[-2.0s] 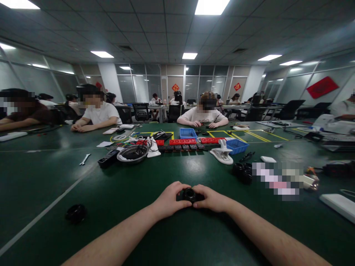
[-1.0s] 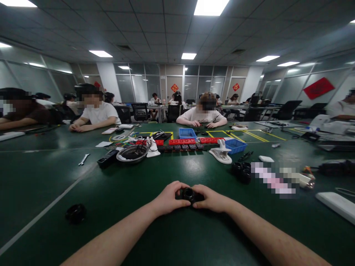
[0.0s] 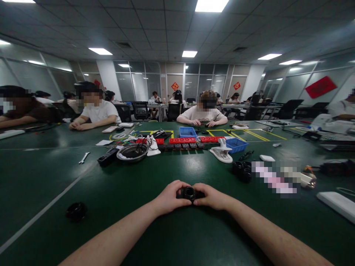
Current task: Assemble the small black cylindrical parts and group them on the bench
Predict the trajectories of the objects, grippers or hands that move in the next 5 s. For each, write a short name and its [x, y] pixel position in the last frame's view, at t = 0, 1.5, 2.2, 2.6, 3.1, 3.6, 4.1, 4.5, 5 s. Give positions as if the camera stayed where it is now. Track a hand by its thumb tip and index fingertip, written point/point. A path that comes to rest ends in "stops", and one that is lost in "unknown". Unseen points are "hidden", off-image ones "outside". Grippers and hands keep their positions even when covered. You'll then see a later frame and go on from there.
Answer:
right hand: [194, 204]/[191, 198] [195, 206]/[191, 198] [187, 206]/[189, 191] [194, 207]/[190, 198] [193, 207]/[193, 198] [187, 200]/[193, 194] [194, 208]/[190, 198] stops

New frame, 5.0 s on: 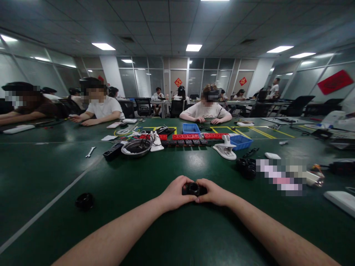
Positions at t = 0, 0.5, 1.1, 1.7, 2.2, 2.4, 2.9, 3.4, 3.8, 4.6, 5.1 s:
right hand: [196, 202]/[196, 192] [190, 197]/[193, 187] [194, 201]/[191, 189] [194, 201]/[196, 191] [193, 202]/[190, 187] [196, 202]/[192, 193] [197, 200]/[191, 192] [191, 198]/[197, 191] [195, 204]/[190, 190] [199, 200]/[193, 194] [194, 201]/[197, 192]

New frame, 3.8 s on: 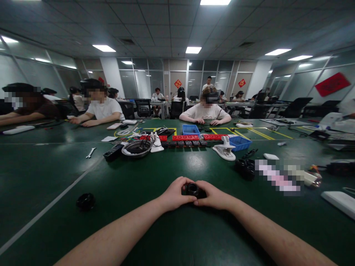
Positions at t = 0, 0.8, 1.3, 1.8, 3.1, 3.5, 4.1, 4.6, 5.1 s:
right hand: [195, 204]/[190, 190] [199, 201]/[192, 194] [193, 201]/[196, 193] [196, 204]/[190, 192] [194, 206]/[190, 189] [198, 203]/[192, 195] [192, 199]/[197, 192] [194, 204]/[191, 190] [197, 200]/[193, 195]

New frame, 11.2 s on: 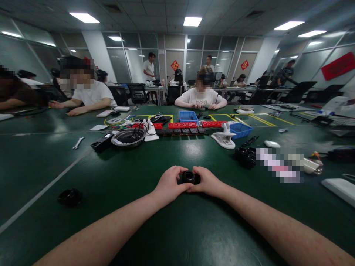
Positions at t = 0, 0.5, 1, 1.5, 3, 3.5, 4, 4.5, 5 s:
right hand: [188, 191]/[194, 180] [190, 192]/[185, 177] [194, 191]/[190, 181] [185, 187]/[191, 177] [185, 187]/[191, 177] [192, 191]/[188, 182] [192, 191]/[191, 181] [185, 188]/[191, 179] [193, 194]/[185, 180]

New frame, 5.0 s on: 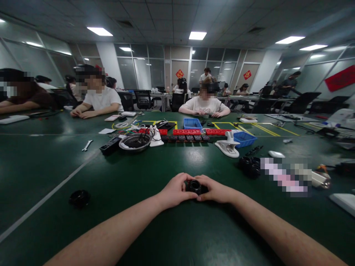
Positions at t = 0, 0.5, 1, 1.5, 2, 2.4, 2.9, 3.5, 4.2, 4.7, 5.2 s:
black plastic tee fitting body: [194, 186] [194, 187] [192, 186] [192, 185] [193, 186] [191, 182] [191, 184] [191, 181] [188, 181] stops
black round screw cap: [204, 189] [204, 189] [200, 188] [203, 189] [202, 187] [200, 187] [202, 187] [199, 184] [197, 181] [208, 168] [204, 180]
left hand: [197, 197]/[195, 183] [198, 197]/[194, 184] [194, 195]/[192, 181] [193, 195]/[194, 183] [195, 194]/[193, 182] [194, 190]/[191, 180] [195, 194]/[192, 181] [194, 188]/[190, 178] [194, 193]/[188, 175] [193, 189]/[190, 181] [192, 190]/[187, 179]
right hand: [198, 202]/[190, 187] [197, 201]/[192, 190] [189, 199]/[196, 186] [199, 200]/[193, 190] [194, 199]/[198, 188] [191, 197]/[192, 182] [197, 197]/[194, 190] [191, 193]/[197, 186] [193, 184]/[195, 172] [205, 174]/[207, 163] [204, 174]/[207, 165]

